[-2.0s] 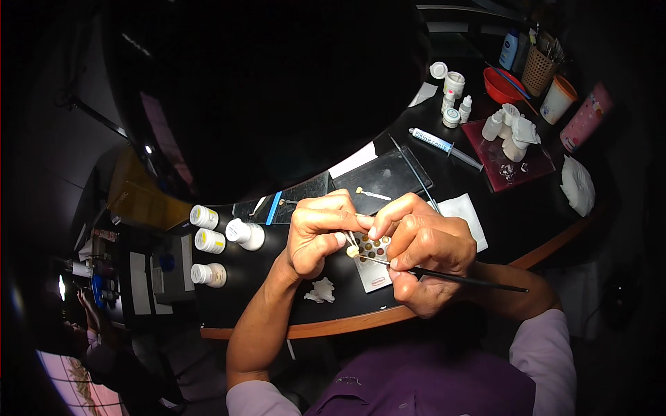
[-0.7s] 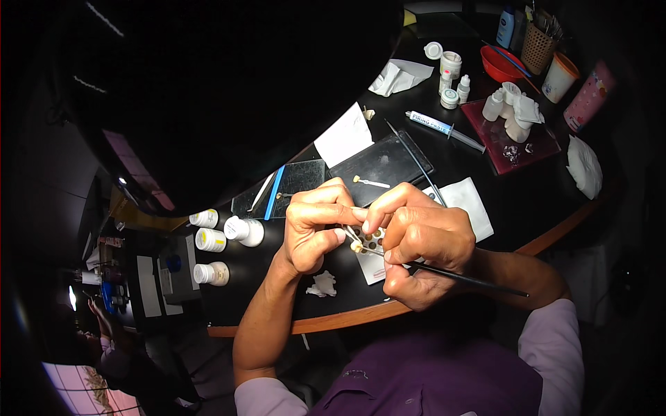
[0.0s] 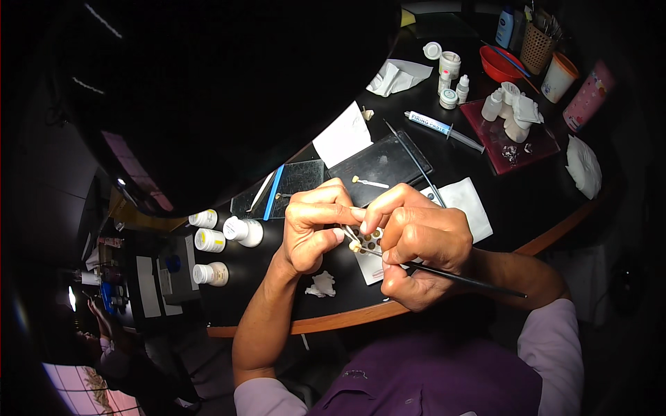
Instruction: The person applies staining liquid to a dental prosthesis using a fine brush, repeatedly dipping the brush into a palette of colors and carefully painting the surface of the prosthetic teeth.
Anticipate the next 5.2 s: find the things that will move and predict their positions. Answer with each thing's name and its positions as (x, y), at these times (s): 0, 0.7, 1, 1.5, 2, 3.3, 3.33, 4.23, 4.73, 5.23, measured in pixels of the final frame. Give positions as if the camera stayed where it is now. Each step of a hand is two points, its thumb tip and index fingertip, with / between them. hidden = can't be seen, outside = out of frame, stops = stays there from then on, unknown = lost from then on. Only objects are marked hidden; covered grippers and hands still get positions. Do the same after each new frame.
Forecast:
fine black-handled brush: (443, 274) (439, 246) (436, 248) (436, 251) (437, 254) (437, 255) (436, 255) (432, 264) stops
small ivory dental crown: (355, 246) (341, 239) stops
right hand: (393, 258)/(400, 258) (390, 249)/(402, 245) (384, 249)/(397, 246) (383, 251)/(393, 246) (387, 250)/(394, 249) (389, 251)/(394, 250) (389, 252)/(393, 251) (382, 255)/(386, 258) stops

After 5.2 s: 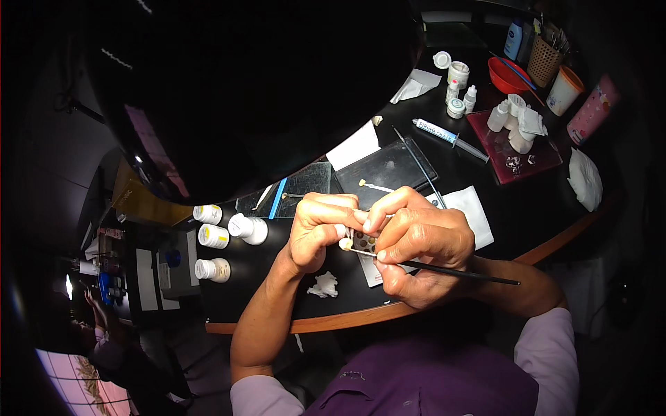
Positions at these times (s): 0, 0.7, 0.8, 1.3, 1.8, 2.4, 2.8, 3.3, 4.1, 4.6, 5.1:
fine black-handled brush: (435, 268) (438, 267) (438, 268) (422, 275) (450, 270) (455, 253) (461, 258) (457, 266) (464, 251) (483, 197) (473, 200)
small ivory dental crown: (346, 244) (348, 244) (346, 243) (362, 233) (367, 229) (379, 245) (380, 251) (379, 254) (368, 241) (354, 202) (368, 212)
metal locking tweezers: (350, 232) (351, 232) (350, 232) (356, 221) (360, 219) (372, 234) (374, 240) (372, 243) (361, 230) (343, 194) (356, 203)
left hand: (338, 235)/(370, 221) (338, 236)/(372, 223) (337, 236)/(371, 222) (347, 221)/(361, 209) (350, 218)/(362, 208) (354, 237)/(371, 208) (354, 245)/(374, 211) (355, 249)/(368, 224) (352, 232)/(374, 208) (332, 196)/(339, 182) (343, 204)/(349, 187)
right hand: (388, 260)/(390, 261) (394, 259)/(396, 261) (395, 259)/(398, 261) (383, 264)/(385, 262) (400, 259)/(401, 257) (411, 248)/(423, 247) (416, 252)/(426, 251) (412, 257)/(424, 259) (415, 241)/(429, 237) (443, 202)/(439, 196) (439, 212)/(434, 209)

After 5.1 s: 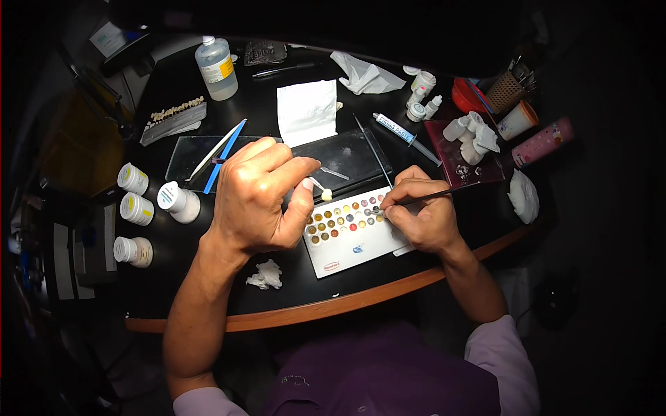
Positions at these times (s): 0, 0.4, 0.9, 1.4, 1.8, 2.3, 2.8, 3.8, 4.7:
fine black-handled brush: (427, 198) (425, 196) (425, 196) (425, 194) (427, 196) (431, 195) (432, 237) (412, 269) (413, 271)
small ivory dental crown: (327, 194) (323, 197) (321, 197) (321, 198) (322, 196) (320, 198) (298, 218) (312, 233) (312, 234)
metal locking tweezers: (315, 183) (312, 184) (311, 185) (310, 186) (312, 183) (310, 185) (295, 200) (309, 217) (309, 218)
left hand: (301, 182)/(308, 164) (299, 185)/(308, 162) (301, 184)/(308, 164) (300, 184)/(308, 166) (302, 183)/(308, 165) (302, 185)/(315, 168) (282, 208)/(328, 180) (293, 222)/(337, 193) (293, 222)/(336, 196)
right hand: (390, 205)/(385, 202) (389, 206)/(384, 202) (384, 205)/(382, 203) (386, 204)/(384, 203) (387, 206)/(384, 205) (394, 204)/(390, 201) (372, 228)/(375, 227) (353, 249)/(367, 250) (357, 249)/(369, 253)

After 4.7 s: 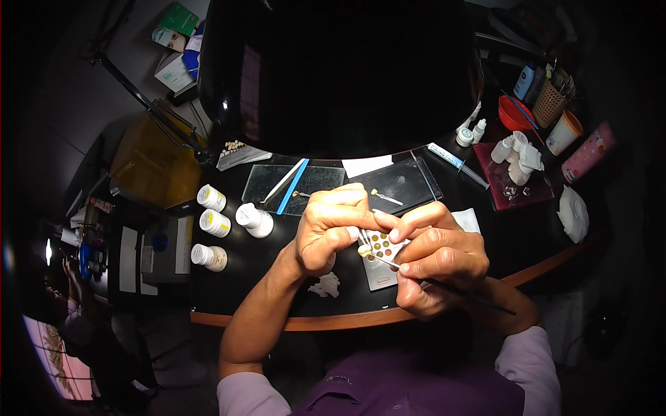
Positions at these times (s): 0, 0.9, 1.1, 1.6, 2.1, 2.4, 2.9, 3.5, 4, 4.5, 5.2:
fine black-handled brush: (444, 285) (443, 285) (445, 287) (444, 285) (445, 286) (446, 289) (451, 289) (429, 293) (421, 305) (451, 269) (448, 282)
small ivory dental crown: (364, 251) (364, 250) (364, 251) (364, 251) (364, 252) (364, 253) (368, 253) (377, 245) (376, 238) (368, 248) (368, 252)
left hand: (348, 240)/(387, 220) (349, 240)/(392, 219) (350, 240)/(392, 219) (349, 241)/(392, 218) (349, 242)/(390, 221) (349, 240)/(390, 220) (354, 242)/(389, 218) (361, 236)/(386, 217) (362, 233)/(383, 219) (352, 241)/(385, 221) (351, 242)/(384, 223)
right hand: (399, 264)/(406, 267) (398, 264)/(406, 266) (396, 265)/(406, 269) (396, 263)/(405, 266) (398, 266)/(407, 267) (400, 268)/(410, 271) (405, 268)/(414, 271) (390, 273)/(393, 273) (372, 296)/(372, 285) (408, 263)/(414, 259) (404, 263)/(410, 265)

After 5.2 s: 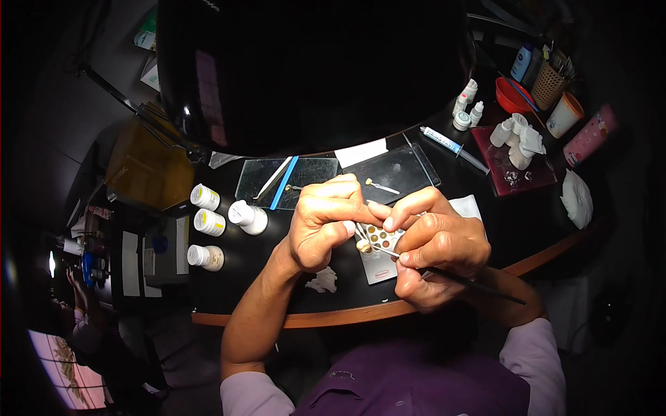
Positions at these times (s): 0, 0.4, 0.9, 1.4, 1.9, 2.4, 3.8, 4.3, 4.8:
fine black-handled brush: (448, 276) (448, 275) (449, 275) (448, 276) (449, 274) (451, 277) (461, 287) (465, 276) (459, 276)
small ivory dental crown: (364, 245) (365, 246) (365, 247) (363, 245) (364, 242) (365, 242) (377, 260) (375, 256) (370, 248)
metal locking tweezers: (360, 232) (361, 232) (361, 232) (359, 232) (361, 229) (361, 229) (373, 250) (371, 242) (367, 235)
left hand: (345, 236)/(380, 214) (348, 235)/(381, 214) (348, 236)/(379, 216) (346, 236)/(380, 215) (347, 233)/(386, 211) (350, 232)/(386, 211) (359, 253)/(392, 221) (362, 246)/(398, 218) (358, 234)/(391, 210)
right hand: (402, 257)/(407, 259) (399, 257)/(409, 260) (400, 257)/(411, 261) (400, 261)/(412, 262) (400, 258)/(411, 261) (402, 259)/(415, 262) (411, 267)/(426, 271) (418, 265)/(433, 270) (409, 260)/(424, 262)

